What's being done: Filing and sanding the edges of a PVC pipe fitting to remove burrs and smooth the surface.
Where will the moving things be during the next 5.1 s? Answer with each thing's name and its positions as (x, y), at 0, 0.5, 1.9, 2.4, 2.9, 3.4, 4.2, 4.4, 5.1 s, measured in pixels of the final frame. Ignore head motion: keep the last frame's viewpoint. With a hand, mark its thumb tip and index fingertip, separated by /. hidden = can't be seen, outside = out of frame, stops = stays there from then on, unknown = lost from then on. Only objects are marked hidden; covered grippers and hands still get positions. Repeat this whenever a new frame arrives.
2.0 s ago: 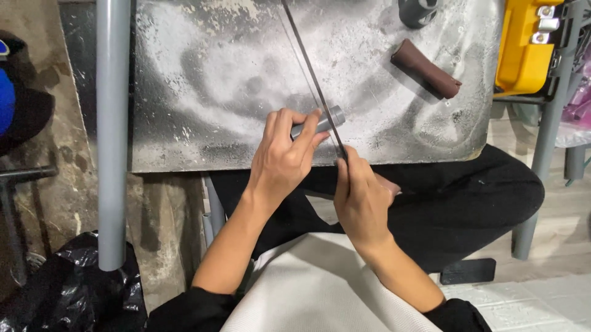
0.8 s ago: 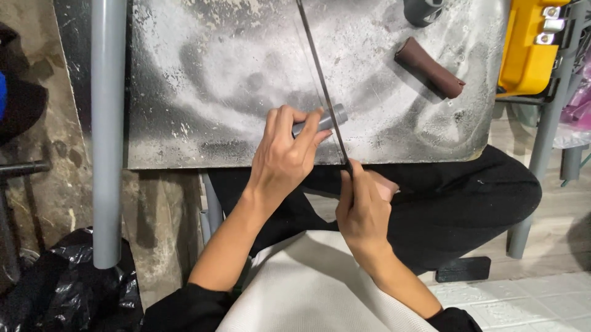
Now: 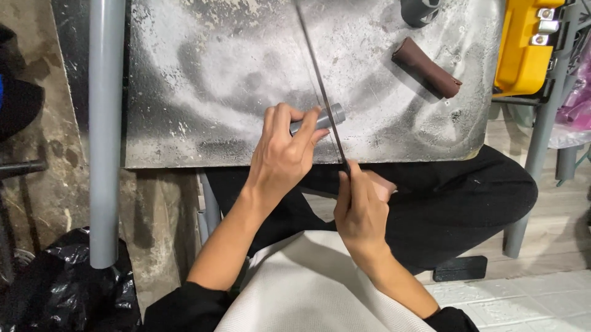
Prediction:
short grey PVC pipe piece: (319, 121) (321, 121) (322, 123) (321, 119) (323, 123) (322, 127) (316, 142) stops
long metal file with black handle: (325, 100) (325, 98) (327, 101) (322, 85) (380, 91) (370, 86) (376, 82) stops
brown sandpaper roll: (427, 68) (427, 68) (427, 68) (427, 68) (427, 68) (427, 68) (427, 81) (350, 153) (346, 135)
left hand: (325, 127)/(319, 108) (325, 129)/(319, 111) (328, 130)/(322, 110) (329, 129)/(321, 110) (334, 131)/(324, 110) (328, 133)/(325, 110) (321, 153)/(311, 127) stops
right hand: (342, 172)/(343, 157) (340, 168)/(341, 152) (342, 174)/(343, 158) (338, 159)/(342, 141) (389, 175)/(384, 160) (395, 142)/(406, 126) (403, 103)/(410, 78) (350, 162)/(349, 140) (345, 143)/(348, 129)

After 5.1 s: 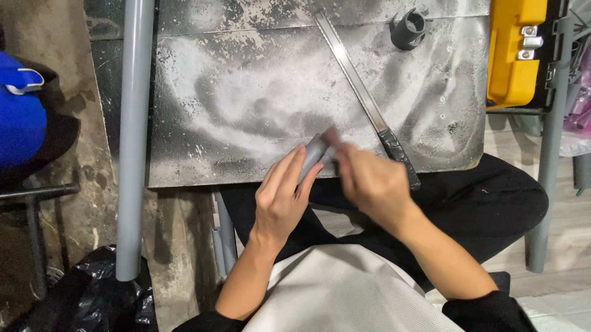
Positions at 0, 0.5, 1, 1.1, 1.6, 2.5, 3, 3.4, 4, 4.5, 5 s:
short grey PVC pipe piece: (312, 157) (314, 162) (316, 163) (315, 162) (315, 164) (322, 162) (321, 159) (321, 164) (313, 161) (311, 138) (310, 134)
brown sandpaper roll: (340, 149) (365, 139) (384, 129) (346, 159) (356, 163) (342, 160) (339, 161) (348, 158) (415, 94) (422, 75) (414, 86)
left hand: (319, 163)/(305, 144) (321, 164)/(307, 152) (325, 167)/(310, 154) (327, 167)/(312, 154) (325, 170)/(308, 153) (330, 167)/(315, 154) (329, 166)/(313, 155) (331, 167)/(313, 154) (325, 164)/(306, 150) (320, 138)/(313, 123) (316, 140)/(312, 128)
right hand: (340, 156)/(342, 143) (354, 152)/(352, 138) (365, 144)/(367, 133) (350, 164)/(350, 148) (358, 166)/(359, 148) (347, 167)/(345, 152) (354, 157)/(351, 142) (355, 162)/(342, 143) (413, 111)/(415, 84) (412, 108)/(427, 74) (387, 150)/(400, 143)

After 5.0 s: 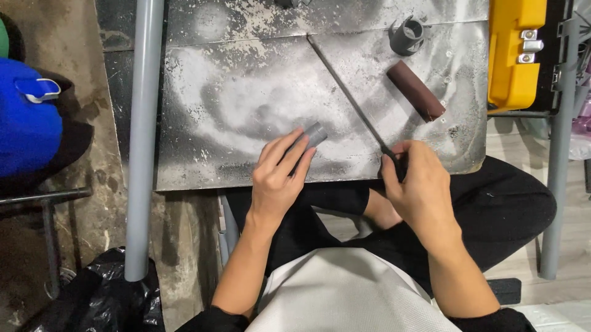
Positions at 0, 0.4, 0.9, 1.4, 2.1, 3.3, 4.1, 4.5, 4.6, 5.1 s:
long metal file with black handle: (359, 113) (308, 115) (298, 113) (296, 108) (299, 116) (304, 124) (305, 124) (303, 123) (310, 131) (313, 137)
left hand: (313, 147)/(308, 135) (312, 146)/(308, 137) (310, 147)/(307, 136) (309, 149)/(306, 136) (305, 148)/(306, 137) (299, 146)/(305, 134) stops
right hand: (383, 156)/(396, 149) (338, 173)/(341, 165) (320, 164)/(323, 158) (320, 162)/(323, 156) (319, 163)/(323, 158) (323, 171)/(328, 168) (324, 172)/(329, 166) (322, 168)/(327, 167) (328, 182)/(332, 180) (330, 186)/(335, 188)

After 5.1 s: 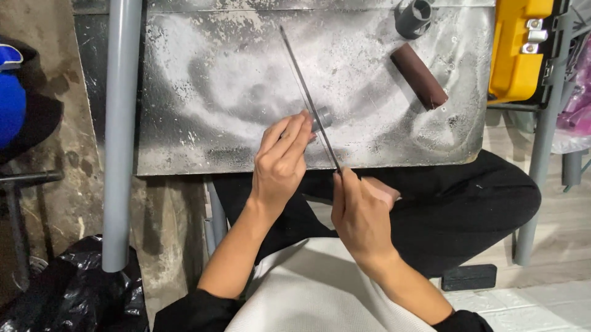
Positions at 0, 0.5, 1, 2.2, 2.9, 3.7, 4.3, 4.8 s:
long metal file with black handle: (319, 121) (312, 99) (309, 94) (310, 77) (320, 114) (316, 117) (313, 112) (311, 101)
right hand: (335, 174)/(340, 176) (327, 154)/(331, 156) (326, 155)/(331, 154) (328, 139)/(330, 138) (337, 170)/(338, 171) (333, 172)/(337, 172) (328, 165)/(333, 172) (329, 159)/(334, 160)

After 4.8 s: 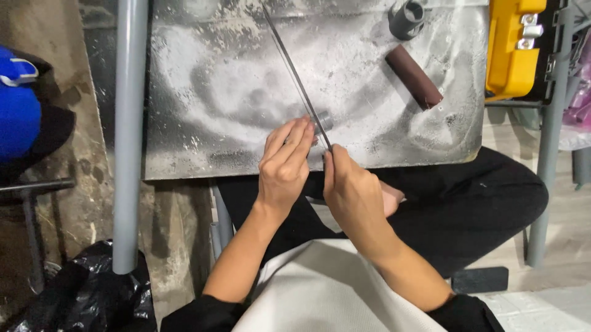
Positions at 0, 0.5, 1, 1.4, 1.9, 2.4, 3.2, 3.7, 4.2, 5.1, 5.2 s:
short grey PVC pipe piece: (310, 130) (309, 131) (312, 124) (312, 127) (312, 128) (312, 129) (311, 131) (314, 130) (315, 132) (322, 139) (323, 139)
long metal file with black handle: (308, 101) (316, 118) (318, 108) (315, 106) (308, 93) (317, 113) (316, 109) (318, 110) (310, 89) (336, 120) (347, 107)
left hand: (302, 136)/(316, 122) (303, 136)/(316, 123) (305, 135)/(317, 122) (307, 133)/(318, 122) (310, 134)/(319, 123) (310, 133)/(319, 123) (314, 135)/(319, 125) (314, 134)/(321, 124) (317, 136)/(323, 129) (325, 142)/(332, 134) (325, 143)/(331, 134)
right hand: (327, 158)/(332, 159) (330, 167)/(336, 171) (325, 156)/(330, 159) (328, 156)/(332, 158) (327, 148)/(329, 153) (330, 160)/(335, 165) (331, 160)/(337, 164) (332, 162)/(337, 165) (327, 148)/(331, 149) (344, 178)/(348, 167) (355, 177)/(356, 165)

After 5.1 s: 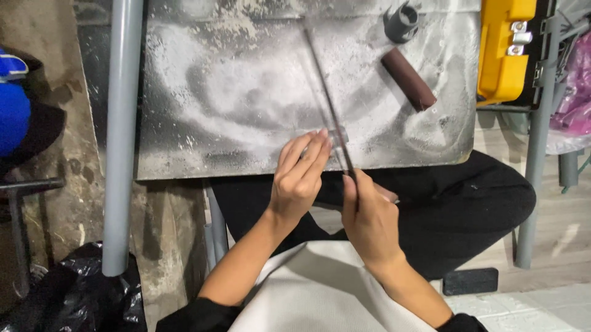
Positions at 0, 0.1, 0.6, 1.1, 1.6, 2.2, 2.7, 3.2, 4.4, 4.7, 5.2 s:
long metal file with black handle: (336, 124) (347, 112) (345, 115) (327, 104) (323, 103) (324, 101) (324, 105) (322, 99) (327, 112) (328, 109) (328, 114)
right hand: (344, 182)/(348, 170) (355, 181)/(356, 169) (356, 172)/(356, 167) (343, 158)/(341, 153) (340, 160)/(341, 156) (337, 159)/(340, 156) (339, 162)/(340, 159) (335, 157)/(339, 153) (342, 169)/(343, 162) (340, 166)/(343, 162) (341, 169)/(344, 167)

